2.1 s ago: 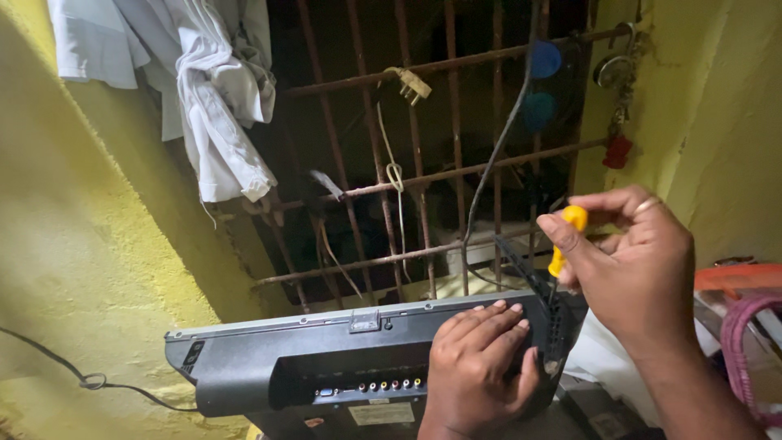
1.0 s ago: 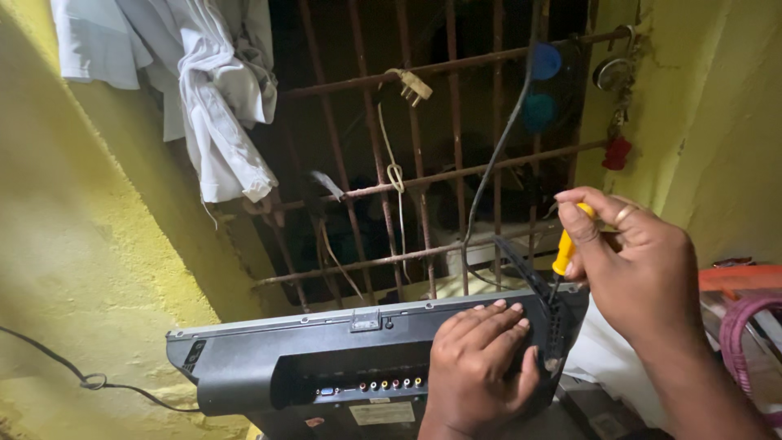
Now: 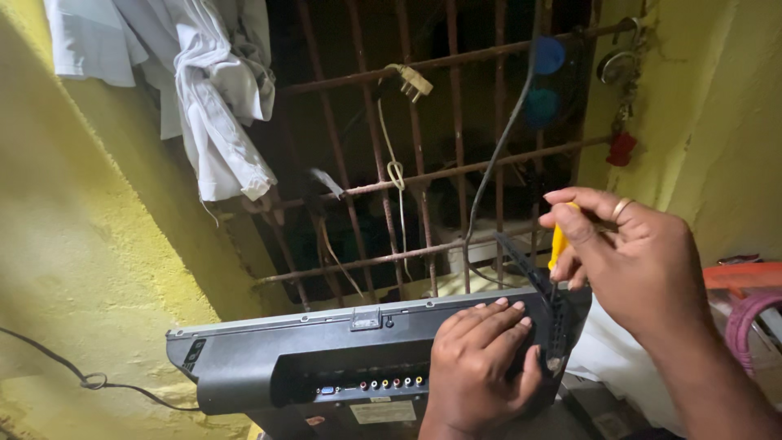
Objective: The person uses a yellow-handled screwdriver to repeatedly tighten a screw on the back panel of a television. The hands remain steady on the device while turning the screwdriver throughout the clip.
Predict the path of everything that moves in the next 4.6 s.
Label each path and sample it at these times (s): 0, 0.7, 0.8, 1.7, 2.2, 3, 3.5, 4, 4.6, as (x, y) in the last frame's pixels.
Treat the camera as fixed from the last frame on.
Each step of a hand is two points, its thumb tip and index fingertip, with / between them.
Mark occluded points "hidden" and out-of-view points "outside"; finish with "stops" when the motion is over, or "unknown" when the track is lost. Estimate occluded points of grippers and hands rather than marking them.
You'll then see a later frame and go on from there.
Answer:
right hand: (564, 213)/(555, 202) (563, 212)/(551, 199) (553, 217)/(557, 208) (550, 225)/(565, 201) (581, 206)/(561, 197) (570, 212)/(559, 195) (554, 220)/(561, 204) (556, 213)/(583, 197) (566, 215)/(570, 197)

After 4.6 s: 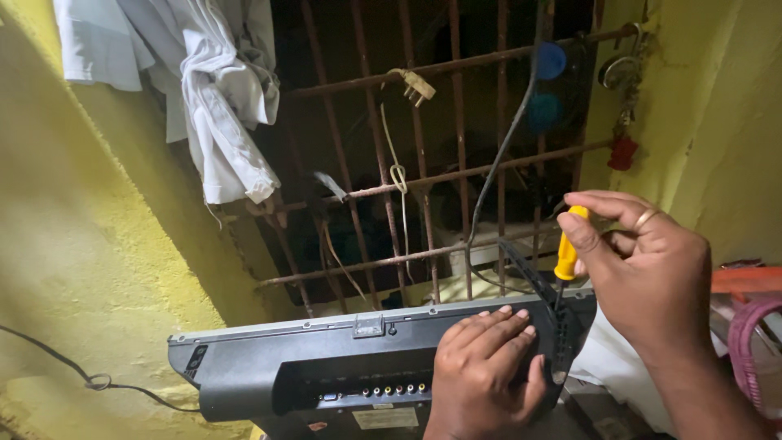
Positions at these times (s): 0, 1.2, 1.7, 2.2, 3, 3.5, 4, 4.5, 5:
right hand: (572, 223)/(576, 205) (556, 228)/(564, 199) (578, 225)/(574, 208) (581, 224)/(582, 207) (575, 222)/(572, 204) (570, 218)/(588, 201) (576, 217)/(562, 203) (571, 225)/(576, 204) (563, 224)/(577, 207)

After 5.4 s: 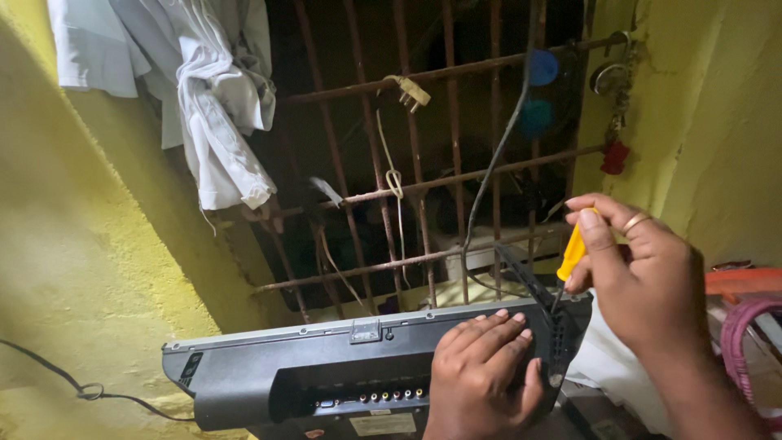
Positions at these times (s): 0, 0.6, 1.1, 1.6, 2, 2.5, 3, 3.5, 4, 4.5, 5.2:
right hand: (584, 220)/(572, 207) (552, 233)/(570, 195) (579, 225)/(561, 215) (574, 221)/(578, 208) (561, 225)/(569, 205) (584, 219)/(562, 207) (556, 233)/(565, 208) (573, 228)/(570, 214) (569, 229)/(567, 215) (562, 232)/(576, 219) (566, 222)/(573, 209)

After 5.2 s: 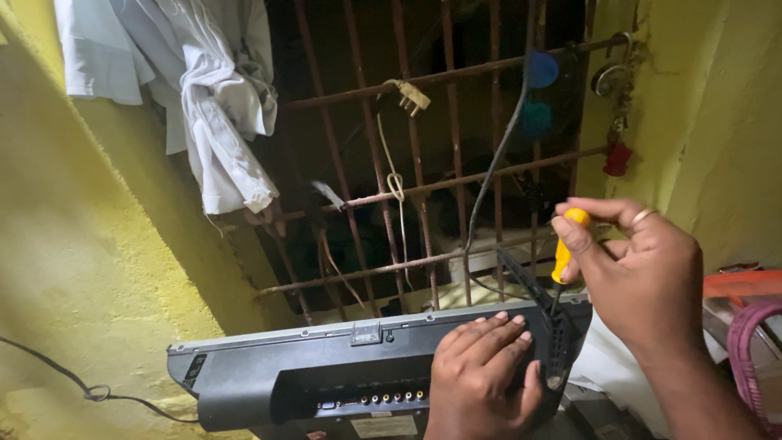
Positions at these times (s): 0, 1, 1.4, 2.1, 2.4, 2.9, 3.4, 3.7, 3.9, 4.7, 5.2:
right hand: (562, 223)/(569, 210) (563, 230)/(582, 205) (578, 219)/(567, 208) (580, 223)/(567, 206) (559, 226)/(571, 219) (583, 223)/(568, 213) (555, 228)/(576, 214) (581, 222)/(566, 205) (576, 225)/(564, 207) (576, 219)/(557, 213) (554, 231)/(571, 199)

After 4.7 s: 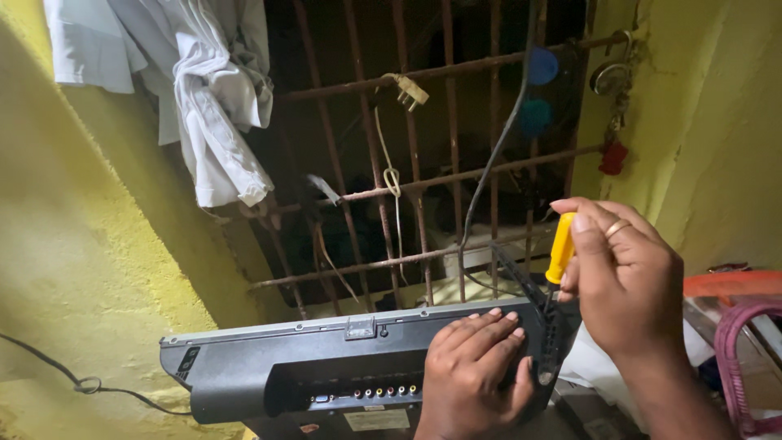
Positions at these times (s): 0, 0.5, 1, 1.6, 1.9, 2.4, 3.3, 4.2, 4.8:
right hand: (575, 216)/(556, 210) (553, 228)/(571, 195) (563, 219)/(558, 201) (574, 220)/(563, 206) (559, 221)/(560, 206) (583, 224)/(575, 202) (585, 220)/(574, 197) (577, 222)/(579, 205) (584, 229)/(580, 206)

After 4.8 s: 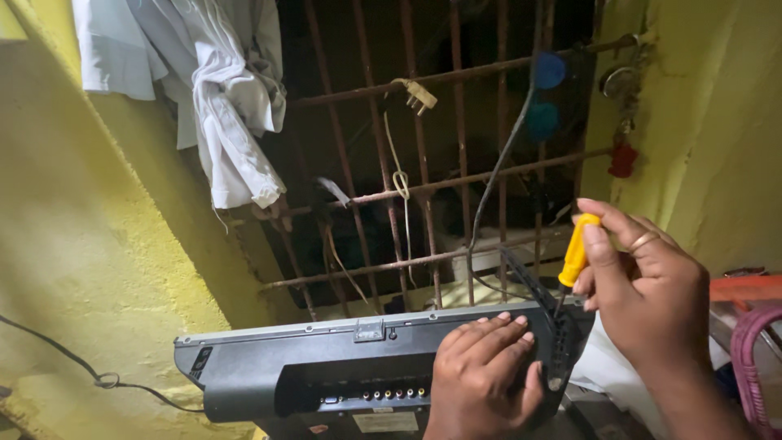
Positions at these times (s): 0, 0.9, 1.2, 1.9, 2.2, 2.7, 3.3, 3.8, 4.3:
right hand: (587, 231)/(583, 208) (587, 222)/(572, 203) (572, 228)/(589, 214) (572, 231)/(574, 213) (568, 240)/(575, 222) (567, 235)/(570, 215) (595, 227)/(584, 201) (568, 235)/(581, 212) (570, 234)/(585, 214)

